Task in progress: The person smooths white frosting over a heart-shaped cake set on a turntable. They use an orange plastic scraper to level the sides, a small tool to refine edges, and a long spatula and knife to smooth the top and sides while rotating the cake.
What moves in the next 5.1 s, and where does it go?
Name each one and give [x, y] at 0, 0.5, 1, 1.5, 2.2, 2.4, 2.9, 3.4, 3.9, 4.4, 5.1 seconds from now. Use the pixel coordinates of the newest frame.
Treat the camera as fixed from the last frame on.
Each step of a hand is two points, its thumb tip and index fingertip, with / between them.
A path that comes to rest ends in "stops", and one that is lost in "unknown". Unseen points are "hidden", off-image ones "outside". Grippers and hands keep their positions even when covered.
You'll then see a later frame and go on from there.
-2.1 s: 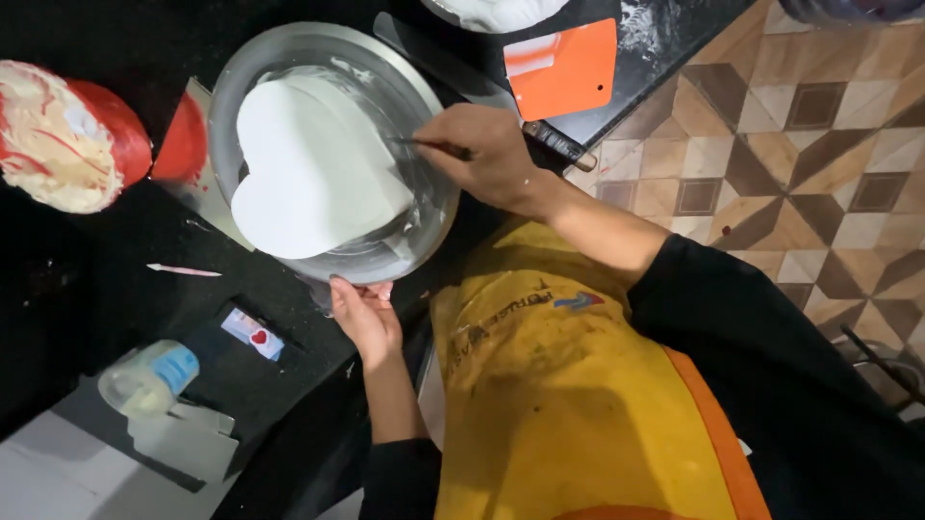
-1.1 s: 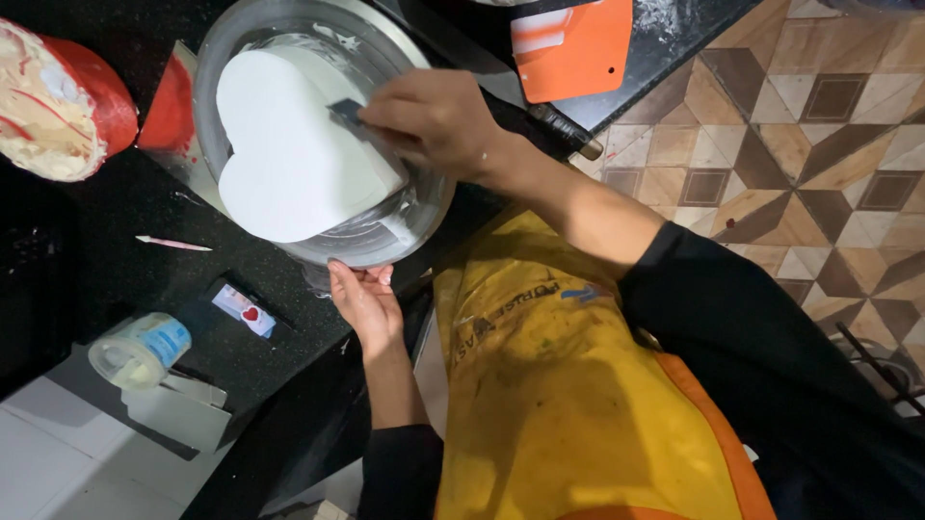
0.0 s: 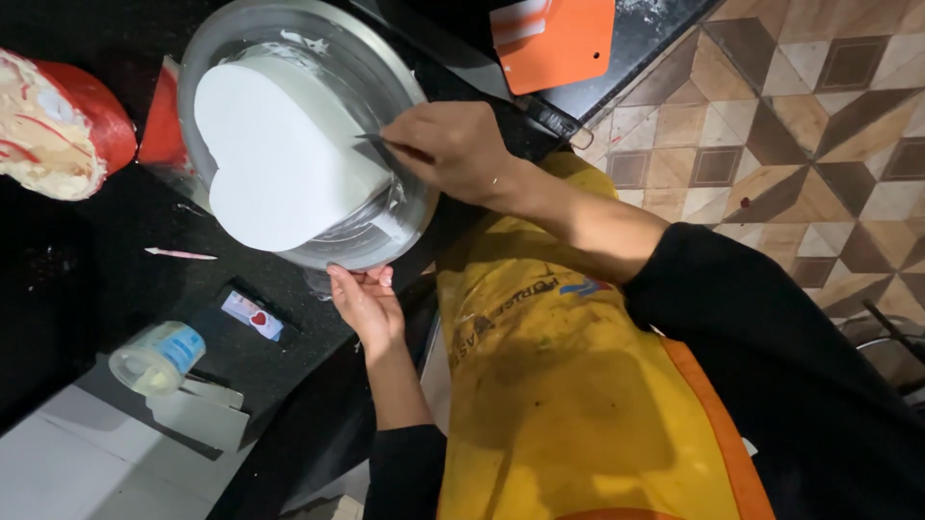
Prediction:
small dark scraper card: [370, 139] [388, 177] [410, 121] [327, 69] [353, 175] [361, 190] [374, 182] [377, 168] [353, 141] [344, 153] [346, 178]
left hand: [326, 270]/[347, 254] [332, 269]/[352, 255] [355, 269]/[372, 254] [339, 270]/[359, 257] [346, 272]/[366, 257] [360, 272]/[379, 258] [358, 273]/[376, 258] [366, 269]/[390, 258] [339, 278]/[359, 263] [349, 274]/[363, 267] [350, 272]/[364, 264]
right hand: [389, 145]/[388, 135] [407, 193]/[404, 183] [425, 126]/[426, 111] [346, 87]/[345, 72] [374, 196]/[369, 180] [385, 211]/[378, 197] [396, 208]/[387, 193] [397, 193]/[393, 180] [368, 164]/[366, 153] [360, 174]/[356, 162] [368, 201]/[363, 186]

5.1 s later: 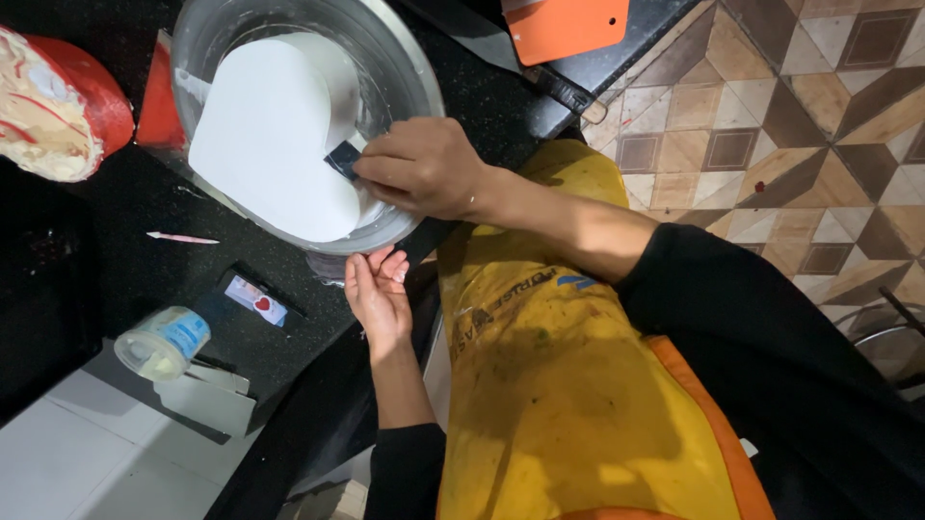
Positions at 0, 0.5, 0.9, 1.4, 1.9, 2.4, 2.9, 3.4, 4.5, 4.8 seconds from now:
white heart-shaped cake: [279, 137] [285, 136] [288, 139] [289, 145] [291, 137] [292, 131] [286, 134] [266, 177] [198, 214] [198, 214]
round metal turntable: [308, 120] [308, 117] [309, 116] [312, 116] [314, 117] [316, 117] [311, 122] [299, 157] [232, 185] [232, 185]
small dark scraper card: [344, 160] [366, 168] [376, 156] [381, 147] [376, 153] [372, 171] [379, 220] [417, 317] [382, 333] [372, 338]
left hand: [353, 256]/[368, 249] [363, 255]/[383, 243] [371, 255]/[396, 242] [368, 256]/[388, 238] [359, 257]/[379, 246] [356, 255]/[377, 246] [360, 255]/[380, 244] [353, 259]/[314, 246] [292, 270]/[288, 256] [382, 228]/[337, 215]
right hand: [368, 184]/[362, 168] [394, 188]/[384, 175] [402, 183]/[395, 167] [401, 173]/[398, 159] [398, 178]/[395, 163] [393, 192]/[391, 182] [401, 237]/[397, 225] [430, 315]/[430, 307] [373, 346]/[352, 349] [377, 326]/[364, 331]

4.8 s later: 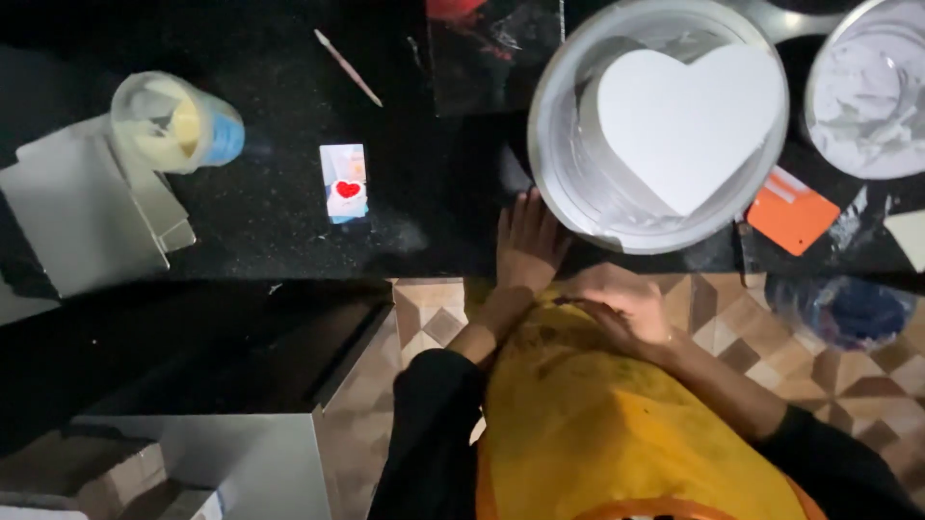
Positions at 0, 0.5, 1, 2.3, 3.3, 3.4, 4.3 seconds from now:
white heart-shaped cake: [682, 124] [682, 124] [682, 124] [645, 113] [666, 115] [659, 116] [659, 113]
round metal turntable: [658, 124] [658, 124] [658, 124] [634, 116] [654, 113] stops
small dark scraper card: [567, 300] [587, 308] [635, 291] [743, 171] [679, 147] [678, 147] [683, 168]
left hand: [554, 232]/[533, 193] [561, 254]/[547, 212] [542, 243]/[533, 219] [464, 193]/[465, 191] [490, 192]/[493, 186] [486, 195]/[490, 187] [498, 209]/[508, 213]
right hand: [581, 296]/[575, 291] [597, 312]/[595, 305] [648, 299]/[636, 292] [748, 188]/[758, 177] [677, 169]/[700, 149] [676, 168]/[698, 149] [677, 197]/[695, 180]

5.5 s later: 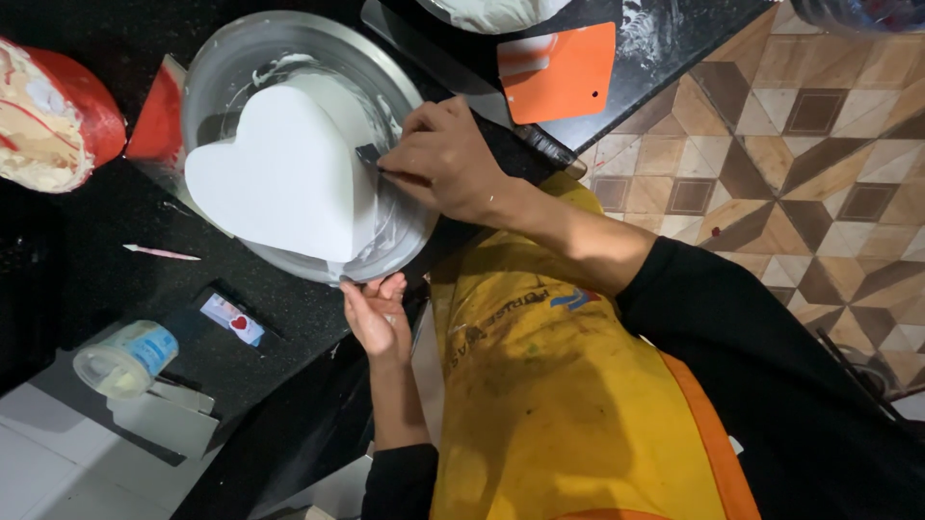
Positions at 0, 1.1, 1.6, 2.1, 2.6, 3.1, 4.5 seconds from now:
small dark scraper card: [369, 156] [416, 213] [394, 206] [379, 276] [366, 338] [334, 99] [395, 226]
crumpled dark wiping cloth: hidden hidden hidden [309, 340] [312, 287] hidden hidden
left hand: [341, 286]/[360, 262] [351, 281]/[371, 265] [302, 272]/[266, 273] [308, 355]/[312, 318] [278, 299]/[275, 285] [304, 276]/[301, 260] [308, 278]/[315, 266]
right hand: [393, 176]/[386, 164] [427, 219]/[426, 209] [411, 212]/[409, 201] [337, 365]/[328, 353] [395, 383]/[381, 376] [355, 110]/[349, 94] [419, 236]/[408, 228]

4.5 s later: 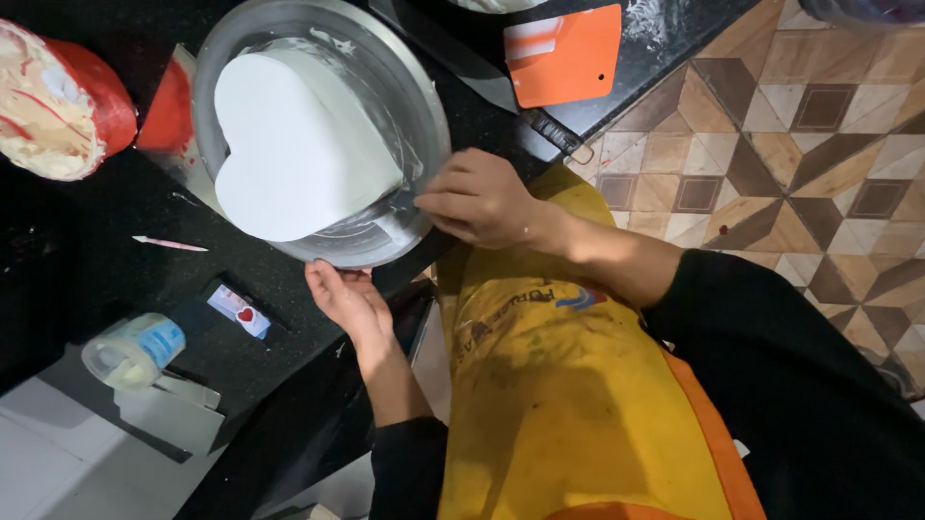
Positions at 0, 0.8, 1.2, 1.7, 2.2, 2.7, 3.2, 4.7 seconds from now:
round metal turntable: [321, 134] [341, 129] [318, 133] [318, 133] [318, 133] [335, 119] stops
small dark scraper card: [406, 201] [392, 76] [406, 179] [414, 213] [421, 244] [406, 71] [390, 90] [365, 67]
crumpled dark wiping cloth: hidden hidden hidden [336, 334] hidden hidden hidden [326, 266]
left hand: [319, 263]/[326, 252] [358, 264]/[370, 260] [348, 235]/[297, 221] [310, 345]/[306, 322] [301, 262]/[286, 245] [312, 252]/[324, 237] [323, 252]/[332, 238] [339, 255]/[354, 246]
right hand: [431, 213]/[420, 203] [405, 84]/[406, 71] [424, 190]/[419, 178] [375, 353]/[373, 340] [439, 246]/[425, 224] [423, 74]/[423, 55] [417, 105]/[409, 86] [386, 82]/[384, 68]

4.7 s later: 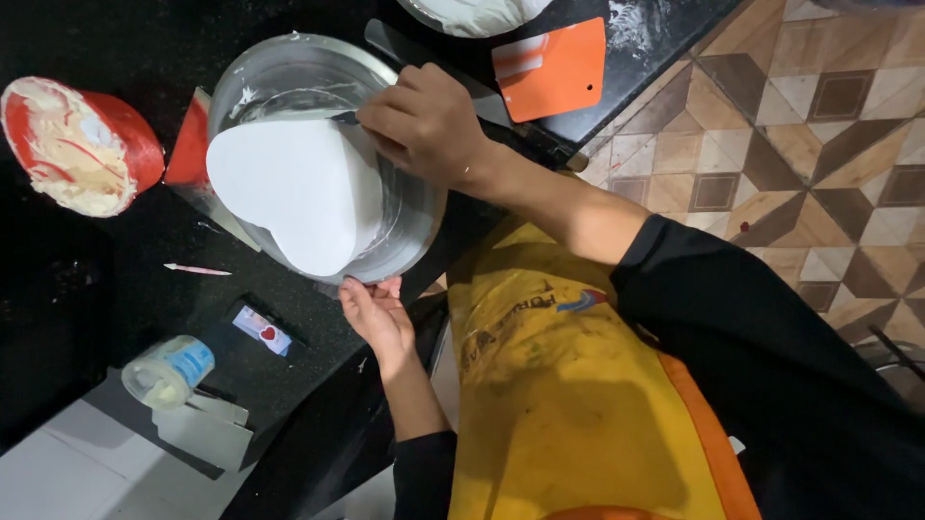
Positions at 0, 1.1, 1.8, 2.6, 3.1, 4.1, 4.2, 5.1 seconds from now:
white heart-shaped cake: [301, 186] [284, 191] [255, 211] stops
round metal turntable: [328, 159] [311, 170] [280, 199] stops
small dark scraper card: [347, 118] [385, 266] [424, 256] [459, 248] hidden hidden hidden hidden
crumpled dark wiping cloth: [327, 289] [327, 289] [325, 318] hidden hidden [325, 387] [306, 388] hidden
long metal icing spatula: [486, 104] [486, 104] [486, 104] [486, 104] [457, 94] [473, 181] [377, 276] [384, 237]
left hand: [344, 283]/[358, 273] [366, 284]/[380, 273] [346, 285]/[314, 281] [330, 266]/[297, 261] [317, 270]/[278, 264] [338, 384]/[327, 349] [323, 384]/[313, 345] [268, 278]/[256, 268]
right hand: [369, 128]/[364, 118] [402, 274]/[396, 265] [339, 391]/[321, 386] [480, 249]/[455, 243] [458, 154]/[448, 139] [521, 242]/[516, 215] [452, 294]/[445, 262] [438, 319]/[409, 310]

